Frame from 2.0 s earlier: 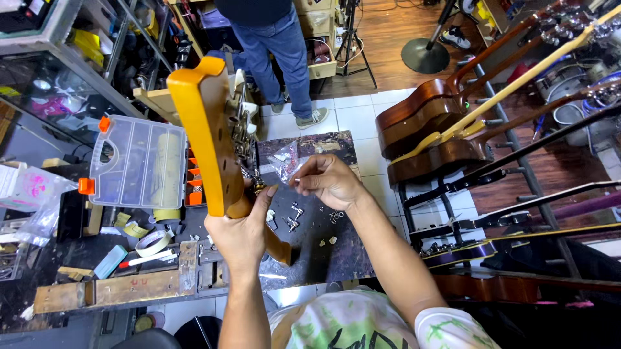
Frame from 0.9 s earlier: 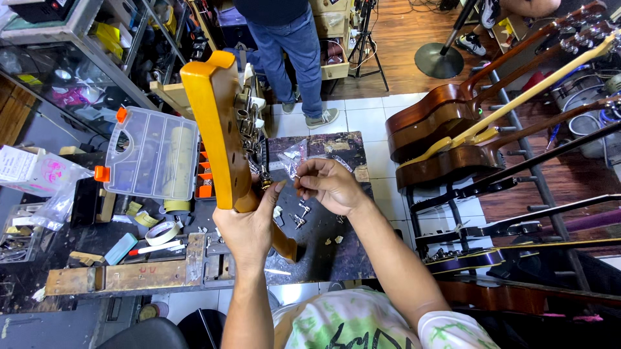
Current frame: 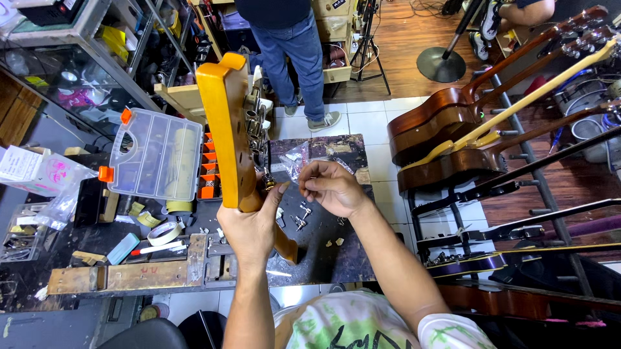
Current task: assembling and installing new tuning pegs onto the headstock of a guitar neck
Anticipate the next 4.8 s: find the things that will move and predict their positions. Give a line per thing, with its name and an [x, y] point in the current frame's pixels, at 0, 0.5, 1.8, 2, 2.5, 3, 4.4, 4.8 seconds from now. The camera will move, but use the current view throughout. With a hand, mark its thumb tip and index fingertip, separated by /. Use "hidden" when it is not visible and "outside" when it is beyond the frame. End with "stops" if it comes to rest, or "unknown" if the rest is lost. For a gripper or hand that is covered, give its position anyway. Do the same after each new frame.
yellow wooden guitar neck: [244, 186] [248, 188] [252, 183] [247, 179] [240, 181] [230, 172] [233, 167] [235, 173]
chrome tuning peg with mounting plate: [270, 182] [271, 183] [282, 194] [283, 199] [271, 194] [271, 188] [255, 190] [257, 202]
left hand: [280, 185]/[263, 177] [284, 186]/[266, 178] [289, 205]/[279, 189] [287, 200]/[277, 183] [277, 202]/[268, 182] [236, 183]/[235, 159] [257, 202]/[256, 190] [256, 216]/[253, 204]
right hand: [306, 184]/[304, 178] [305, 186]/[299, 178] [302, 191]/[297, 185] [291, 209]/[284, 199] [270, 200]/[273, 198] [266, 199]/[274, 202] [252, 199]/[257, 204] [280, 182]/[275, 175]

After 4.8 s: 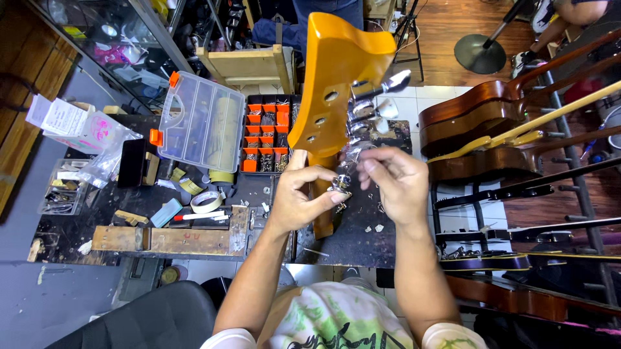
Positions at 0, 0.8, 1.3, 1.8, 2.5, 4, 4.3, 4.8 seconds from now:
yellow wooden guitar neck: [322, 149] [332, 150] [336, 152] [337, 151] [334, 152] [336, 145] stops
chrome tuning peg with mounting plate: [343, 181] [333, 192] [304, 175] [300, 162] [298, 153] [305, 137] [313, 134] [314, 131]
left hand: [342, 196]/[337, 183] [339, 204]/[337, 191] [296, 185]/[282, 176] [294, 173]/[280, 153] [283, 166]/[298, 150] [294, 139]/[287, 130] [293, 149]/[306, 127] [313, 150]/[308, 141]
right hand: [368, 163]/[361, 156] [359, 145]/[363, 143] [358, 153]/[364, 134] [351, 159]/[362, 142] [349, 161]/[361, 149] [352, 148]/[357, 142] stops

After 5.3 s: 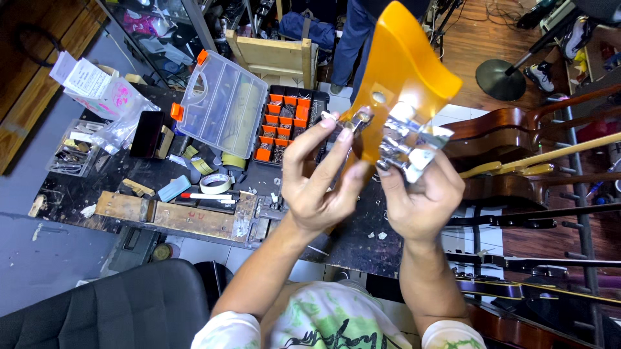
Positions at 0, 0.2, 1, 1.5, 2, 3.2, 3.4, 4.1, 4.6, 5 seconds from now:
yellow wooden guitar neck: [372, 141] [363, 143] [278, 198] [281, 196] [303, 197] [325, 217] [326, 214] [329, 204] [361, 169] [376, 168]
chrome tuning peg with mounting plate: [355, 123] [344, 124] hidden hidden hidden hidden hidden hidden [330, 160] [351, 151]
small metal tuner bushing: hidden hidden [347, 183] [320, 179] [334, 178] [351, 195] [352, 195] [356, 190] hidden hidden
left hand: [362, 163]/[350, 136] [392, 196]/[339, 138] [331, 231]/[293, 182] [324, 234]/[297, 179] [337, 255]/[310, 206] [353, 260]/[325, 218] [355, 257]/[325, 215] [359, 259]/[327, 208] [381, 225]/[323, 174] [366, 200]/[339, 166]
right hand: [385, 162]/[394, 152] [372, 187]/[387, 161] [356, 187]/[353, 180] [329, 180]/[332, 165] [345, 183]/[346, 168] [360, 196]/[353, 198] [371, 201]/[361, 188] [363, 195]/[359, 186] [376, 211]/[371, 149] [362, 182]/[356, 148]

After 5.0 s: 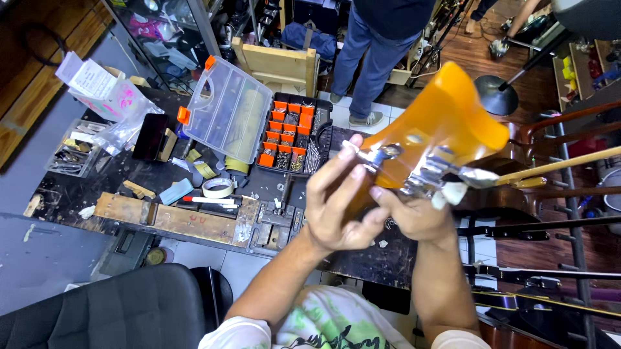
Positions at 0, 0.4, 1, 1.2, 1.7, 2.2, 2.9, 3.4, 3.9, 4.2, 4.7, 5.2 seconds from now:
yellow wooden guitar neck: [393, 174] [391, 170] [365, 144] [362, 146] [365, 146] [362, 148] [361, 156] [350, 171] [361, 172] [371, 180] [365, 176] [371, 167]
chrome tuning peg with mounting plate: [374, 157] [375, 164] [354, 138] [355, 142] [360, 148] [355, 150] [348, 148] [326, 160] [339, 162] [353, 170] [345, 167] [352, 157]
left hand: [385, 205]/[363, 172] [373, 183]/[359, 139] [353, 146]/[343, 111] [354, 150]/[345, 118] [353, 158]/[351, 134] [353, 159]/[351, 137] [345, 157]/[332, 113] [320, 164]/[327, 127] [331, 169]/[337, 126] [342, 177]/[352, 141] [338, 173]/[350, 141] [347, 166]/[352, 127]
right hand: [375, 188]/[371, 155] [373, 185]/[366, 166] [378, 172]/[387, 169] [398, 140]/[400, 138] [386, 130]/[389, 136] [376, 130]/[379, 141] [425, 126]/[426, 74] [362, 159]/[354, 138] [350, 152]/[357, 146] [346, 149]/[362, 148] [371, 181]/[353, 133] [413, 174]/[361, 142]

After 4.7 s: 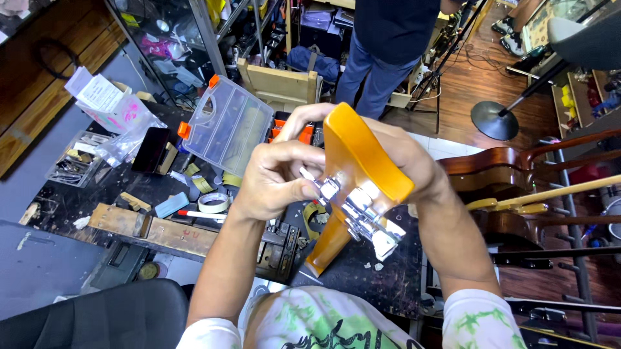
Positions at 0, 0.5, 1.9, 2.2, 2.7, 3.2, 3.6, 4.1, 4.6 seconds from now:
yellow wooden guitar neck: [347, 199] [352, 189] [364, 165] [355, 157] [347, 160] [354, 163] [355, 166] [364, 175] [359, 183]
chrome tuning peg with mounting plate: [327, 189] [332, 179] [347, 151] [339, 145] [332, 149] [333, 151] [343, 158] [355, 168] [358, 180]
left hand: [319, 195]/[332, 163] [327, 188]/[333, 150] [339, 157]/[341, 131] [318, 150]/[320, 137] [316, 150]/[316, 140] [311, 154]/[315, 130] [372, 336]/[377, 342] [367, 218]/[371, 218] [342, 212]/[338, 211]
right hand: [355, 204]/[339, 155] [393, 198]/[347, 165] [446, 146]/[397, 138] [381, 165]/[384, 135] [376, 168]/[381, 141] [376, 170]/[380, 140] [380, 174]/[388, 155] [392, 183]/[413, 179] [390, 195]/[405, 168]

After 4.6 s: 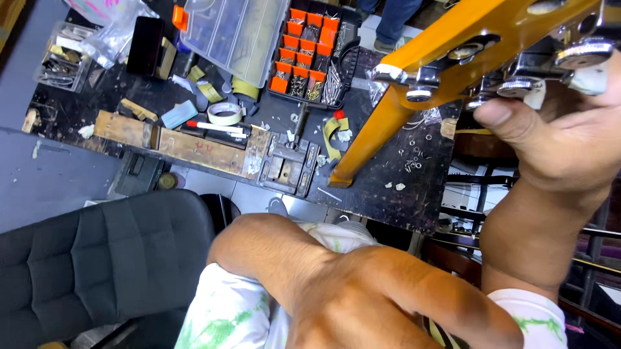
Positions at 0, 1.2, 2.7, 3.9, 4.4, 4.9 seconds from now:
yellow wooden guitar neck: [422, 85] [387, 96] [364, 85] [383, 65] [392, 51] [391, 56]
chrome tuning peg with mounting plate: [421, 81] [357, 81] [326, 80] [357, 59] [370, 48] [378, 58]
chrome tuning peg with mounting plate: hidden [372, 138] [380, 140] [409, 133] [468, 135] [464, 116]
left hand: [403, 124]/[396, 123] [395, 118]/[398, 99] [393, 119]/[392, 95] [406, 84]/[396, 64] [400, 74]/[380, 27] [396, 104]/[372, 19]
right hand: [468, 102]/[497, 63] [372, 142]/[377, 140] [382, 143]/[383, 135] [409, 145]/[404, 127] [464, 153]/[462, 121] [451, 139]/[476, 109]

